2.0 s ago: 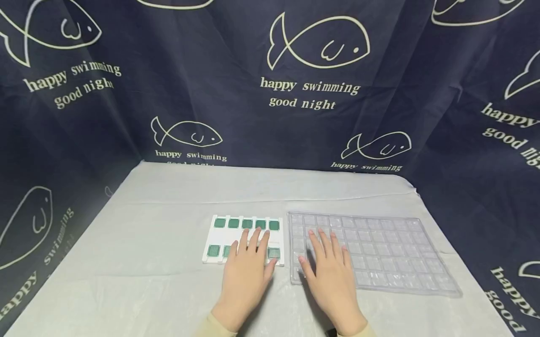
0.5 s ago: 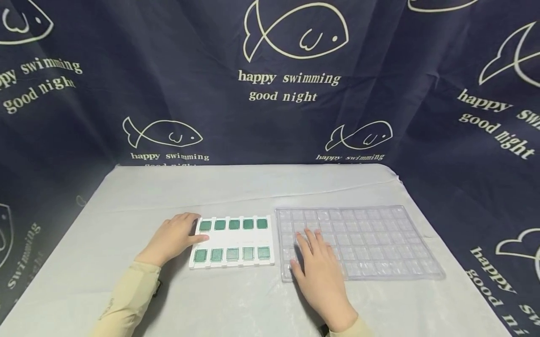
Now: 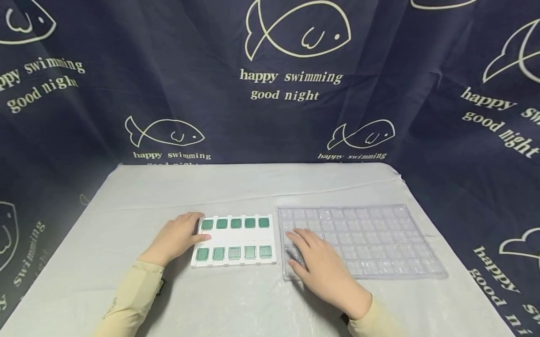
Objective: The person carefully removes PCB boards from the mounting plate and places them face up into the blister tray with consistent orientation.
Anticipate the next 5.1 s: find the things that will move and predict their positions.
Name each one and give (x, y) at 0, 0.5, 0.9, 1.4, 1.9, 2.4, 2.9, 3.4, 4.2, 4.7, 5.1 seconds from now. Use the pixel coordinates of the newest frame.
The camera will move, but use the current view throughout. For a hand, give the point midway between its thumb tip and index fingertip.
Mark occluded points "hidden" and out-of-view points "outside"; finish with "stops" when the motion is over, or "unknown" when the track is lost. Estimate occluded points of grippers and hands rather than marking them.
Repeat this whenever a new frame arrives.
small green square PCB: (264, 222) (264, 222) (264, 222) (263, 222) (264, 222) (264, 222) (264, 222) (269, 217) (277, 214) (283, 212) (286, 212)
right hand: (293, 247) (282, 228) (271, 218) (266, 224) (265, 226) (266, 225) (266, 224) (271, 220) (279, 216) (286, 215) (288, 215)

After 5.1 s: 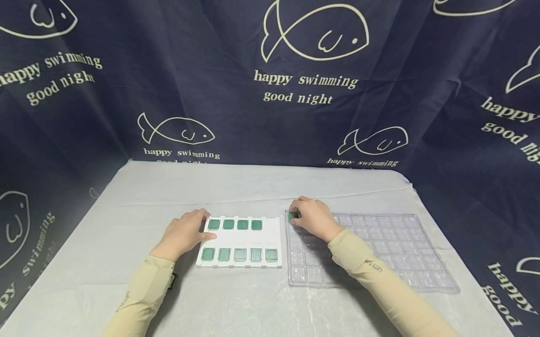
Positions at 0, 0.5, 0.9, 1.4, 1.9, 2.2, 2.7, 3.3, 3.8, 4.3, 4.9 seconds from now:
right hand: (296, 219) (297, 220) (297, 220) (297, 220) (297, 220) (294, 220) (287, 229) (278, 246) (273, 254) stops

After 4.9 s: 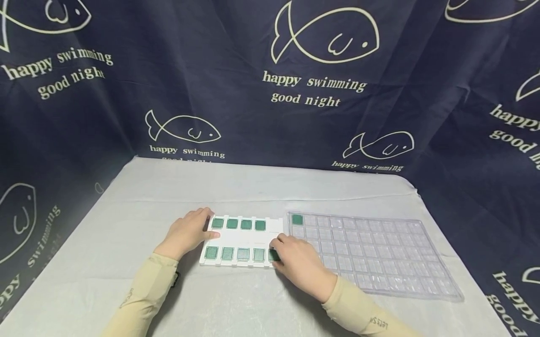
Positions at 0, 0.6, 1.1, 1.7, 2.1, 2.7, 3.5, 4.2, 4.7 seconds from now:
small green square PCB: (274, 255) (274, 254) (275, 255) (276, 252) (278, 248) (280, 242) (294, 229) (299, 230) (298, 230)
right hand: (278, 257) (278, 258) (278, 258) (279, 253) (281, 250) (282, 244) (295, 232) (300, 233) (301, 234)

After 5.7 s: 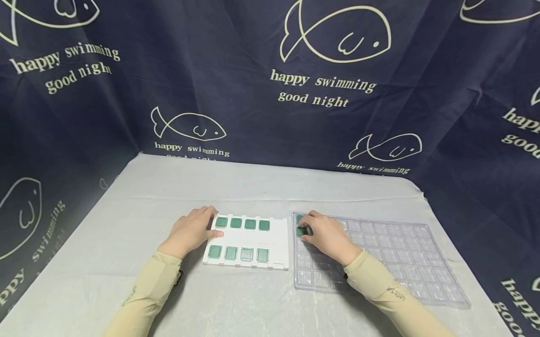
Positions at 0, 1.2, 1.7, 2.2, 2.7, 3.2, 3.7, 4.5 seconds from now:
right hand: (306, 234) (305, 234) (302, 234) (290, 236) (279, 241) (270, 248) (264, 256) (265, 258)

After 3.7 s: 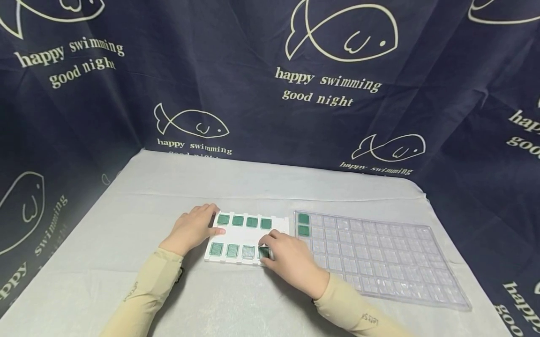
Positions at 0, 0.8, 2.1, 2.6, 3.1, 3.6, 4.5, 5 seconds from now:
small green square PCB: (264, 253) (265, 253) (268, 252) (265, 253) (264, 250) (269, 250) (277, 246) (286, 245)
right hand: (266, 255) (267, 256) (268, 255) (269, 253) (268, 251) (270, 251) (280, 249) (288, 247)

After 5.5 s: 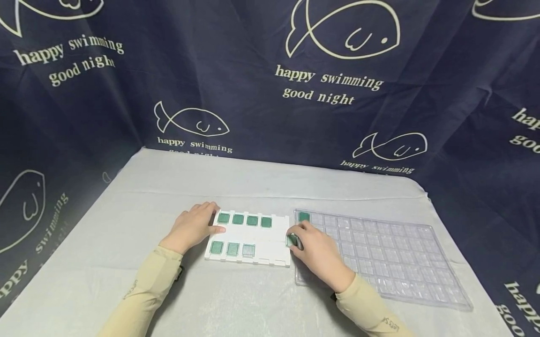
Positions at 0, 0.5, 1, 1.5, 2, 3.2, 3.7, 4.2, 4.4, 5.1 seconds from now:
small green square PCB: (294, 241) (297, 238) (305, 238) (306, 240) (306, 242) (305, 242) (306, 243) (306, 241) (305, 240) hidden
right hand: (295, 244) (299, 242) (305, 241) (308, 242) (309, 247) (308, 247) (307, 247) (305, 243) (303, 240) (297, 232)

